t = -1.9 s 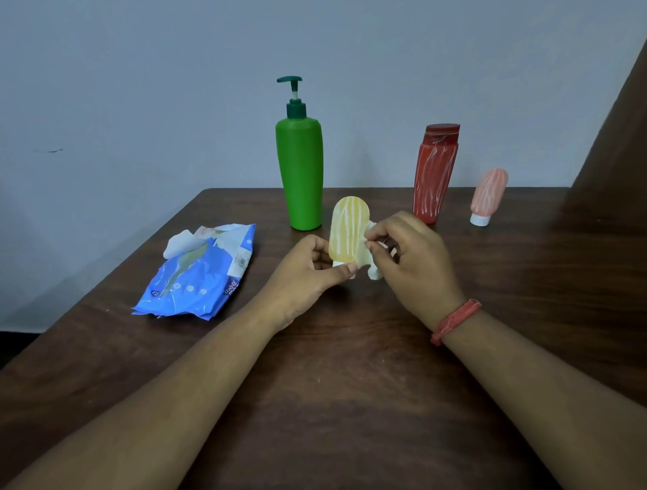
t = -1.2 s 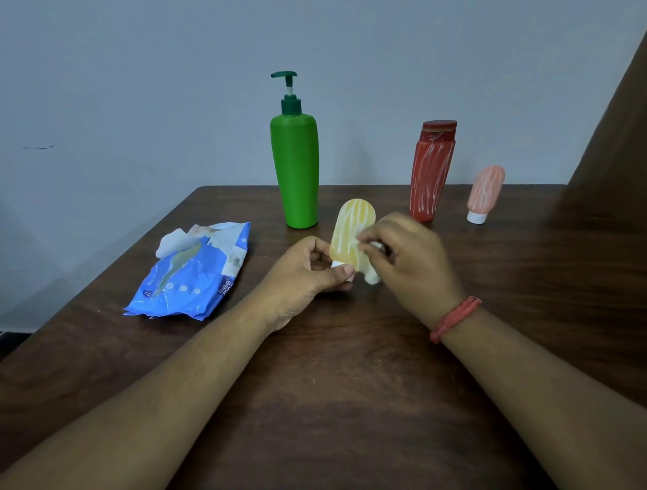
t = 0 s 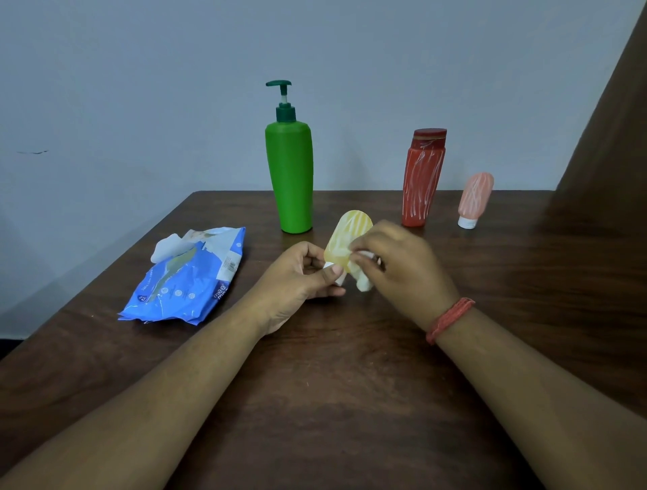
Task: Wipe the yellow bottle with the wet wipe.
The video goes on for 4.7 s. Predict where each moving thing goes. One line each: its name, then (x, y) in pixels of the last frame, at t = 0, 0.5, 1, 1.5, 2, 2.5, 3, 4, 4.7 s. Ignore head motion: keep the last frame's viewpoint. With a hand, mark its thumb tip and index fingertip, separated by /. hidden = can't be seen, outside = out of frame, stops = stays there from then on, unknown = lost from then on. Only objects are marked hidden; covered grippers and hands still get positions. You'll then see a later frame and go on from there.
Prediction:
yellow bottle with white cap: (347, 241) (347, 242) (352, 248) (352, 251) (352, 256) (353, 259) (352, 257) (352, 238) (342, 251)
white wet wipe: (359, 267) (366, 248) (384, 240) (380, 242) (377, 241) (368, 234) (361, 235) (349, 245) (344, 248)
right hand: (357, 256)/(352, 249) (371, 244)/(366, 237) (385, 232)/(380, 224) (381, 234)/(377, 226) (380, 236)/(376, 227) (376, 237)/(371, 226) (369, 242)/(363, 233) (355, 254)/(352, 247) (355, 258)/(348, 246)

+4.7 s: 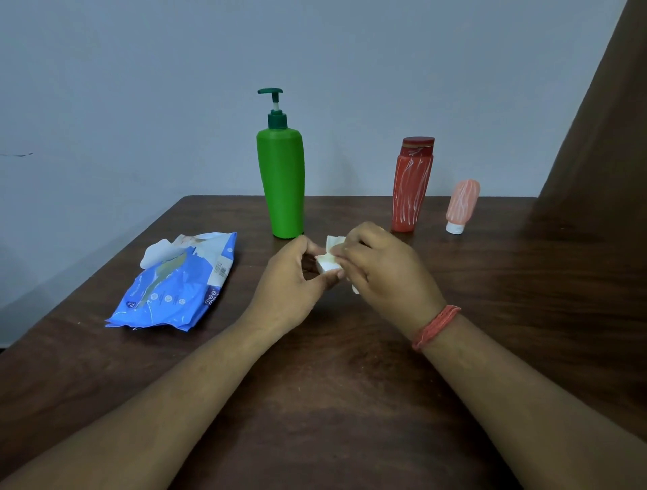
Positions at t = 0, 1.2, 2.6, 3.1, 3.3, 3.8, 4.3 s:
yellow bottle with white cap: (334, 257) (339, 256) (343, 233) (349, 252) (348, 250) (349, 230) (340, 230)
white wet wipe: (335, 254) (350, 245) (342, 244) (364, 234) (370, 233) (335, 252) (353, 247)
left hand: (345, 271)/(329, 259) (336, 270)/(323, 255) (328, 256)/(318, 257) (336, 270)/(325, 262) (332, 267)/(322, 262) (329, 260)/(318, 260) (321, 255)/(316, 257)
right hand: (346, 263)/(339, 252) (355, 252)/(349, 241) (349, 251)/(343, 240) (375, 240)/(366, 225) (377, 233)/(370, 218) (346, 261)/(336, 250) (358, 243)/(352, 235)

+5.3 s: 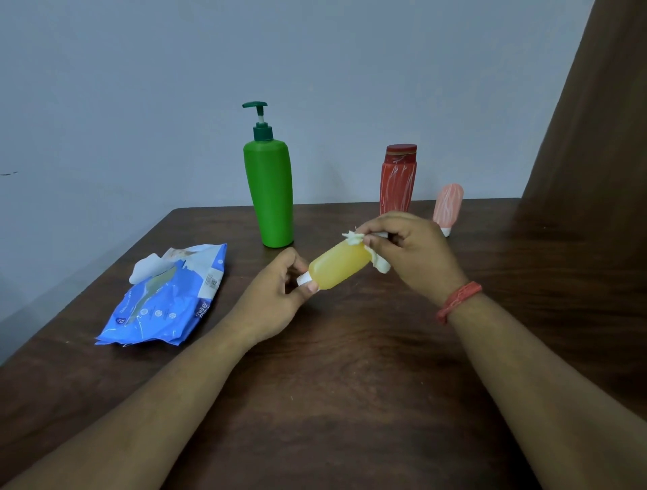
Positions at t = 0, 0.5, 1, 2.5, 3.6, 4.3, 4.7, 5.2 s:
yellow bottle with white cap: (339, 264) (334, 244) (318, 233) (323, 240) (335, 260) (344, 254) (334, 249) (331, 244)
white wet wipe: (370, 249) (366, 239) (329, 260) (347, 252) (341, 241) (367, 230) (340, 249) (333, 255)
left hand: (315, 284)/(308, 278) (310, 268)/(307, 269) (312, 261)/(305, 265) (313, 262)/(325, 271) (320, 264)/(319, 280) (321, 270)/(321, 283) (315, 266)/(321, 277) (312, 264)/(320, 274)
right hand: (368, 236)/(356, 229) (365, 225)/(365, 215) (334, 256)/(331, 249) (348, 244)/(346, 239) (347, 246)/(340, 238) (369, 227)/(365, 216) (348, 249)/(341, 241) (339, 259)/(332, 252)

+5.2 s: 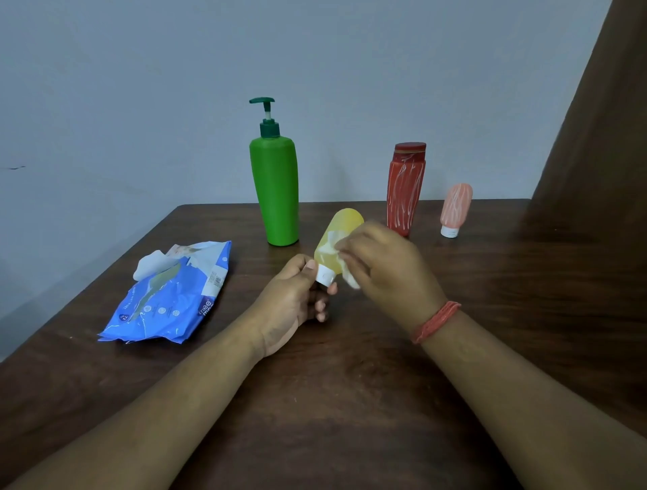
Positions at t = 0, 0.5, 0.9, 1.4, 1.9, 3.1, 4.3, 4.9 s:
yellow bottle with white cap: (338, 243) (338, 243) (341, 246) (342, 259) (337, 241) (342, 252) (343, 258) (340, 243)
white wet wipe: (340, 255) (347, 249) (344, 249) (348, 234) (338, 262) (364, 231) (359, 234) (356, 247)
right hand: (346, 259)/(338, 252) (354, 253)/(346, 245) (356, 252)/(349, 245) (362, 244)/(353, 233) (349, 261)/(340, 251) (374, 232)/(366, 219) (371, 241)/(363, 226) (360, 248)/(352, 238)

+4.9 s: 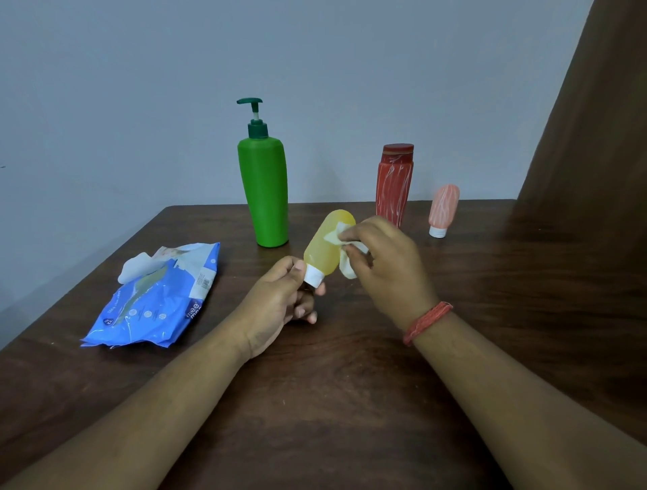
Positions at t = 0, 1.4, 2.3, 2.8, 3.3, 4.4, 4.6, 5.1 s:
yellow bottle with white cap: (329, 245) (319, 239) (330, 249) (320, 241) (317, 239) (315, 240) (308, 234) (313, 241)
white wet wipe: (345, 248) (334, 254) (357, 236) (341, 248) (338, 257) (331, 265) (322, 277) (327, 271)
left hand: (305, 263)/(318, 275) (311, 262)/(324, 273) (319, 273)/(327, 287) (310, 265)/(324, 278) (309, 264)/(326, 275) (308, 263)/(319, 278) (300, 260)/(322, 267) (303, 261)/(316, 266)
right hand: (348, 249)/(341, 239) (338, 256)/(331, 248) (365, 229)/(356, 221) (345, 245)/(338, 239) (344, 251)/(339, 246) (334, 259)/(330, 252) (324, 273)/(319, 268) (327, 258)/(327, 251)

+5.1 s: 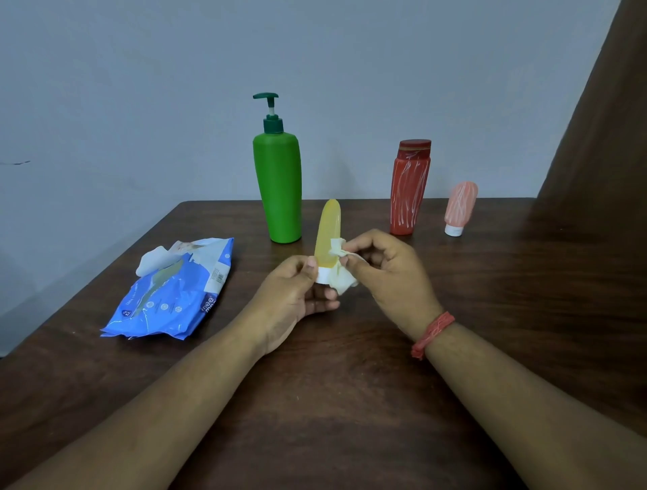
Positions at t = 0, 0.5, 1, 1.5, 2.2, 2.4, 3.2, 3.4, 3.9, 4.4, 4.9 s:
yellow bottle with white cap: (328, 237) (347, 248) (348, 246) (331, 230) (340, 231) (358, 247) (310, 223) (311, 217) (307, 222) (310, 230) (336, 235)
white wet wipe: (342, 268) (366, 240) (375, 232) (335, 271) (363, 259) (386, 231) (339, 257) (330, 257) (338, 260) (374, 244) (406, 234)
left hand: (317, 258)/(330, 263) (332, 273)/(333, 272) (326, 266)/(338, 272) (308, 248)/(337, 258) (316, 254)/(338, 262) (326, 261)/(344, 278) (323, 256)/(323, 257) (319, 252)/(315, 254) (330, 254)/(315, 254) (321, 264)/(302, 261) (338, 260)/(320, 251)
right hand: (342, 255)/(342, 247) (373, 229)/(370, 226) (382, 228)/(378, 222) (337, 267)/(332, 264) (370, 239)/(362, 237) (386, 216)/(380, 202) (344, 256)/(339, 246) (334, 258)/(335, 249) (338, 259)/(342, 250) (378, 240)/(383, 231) (411, 231)/(416, 222)

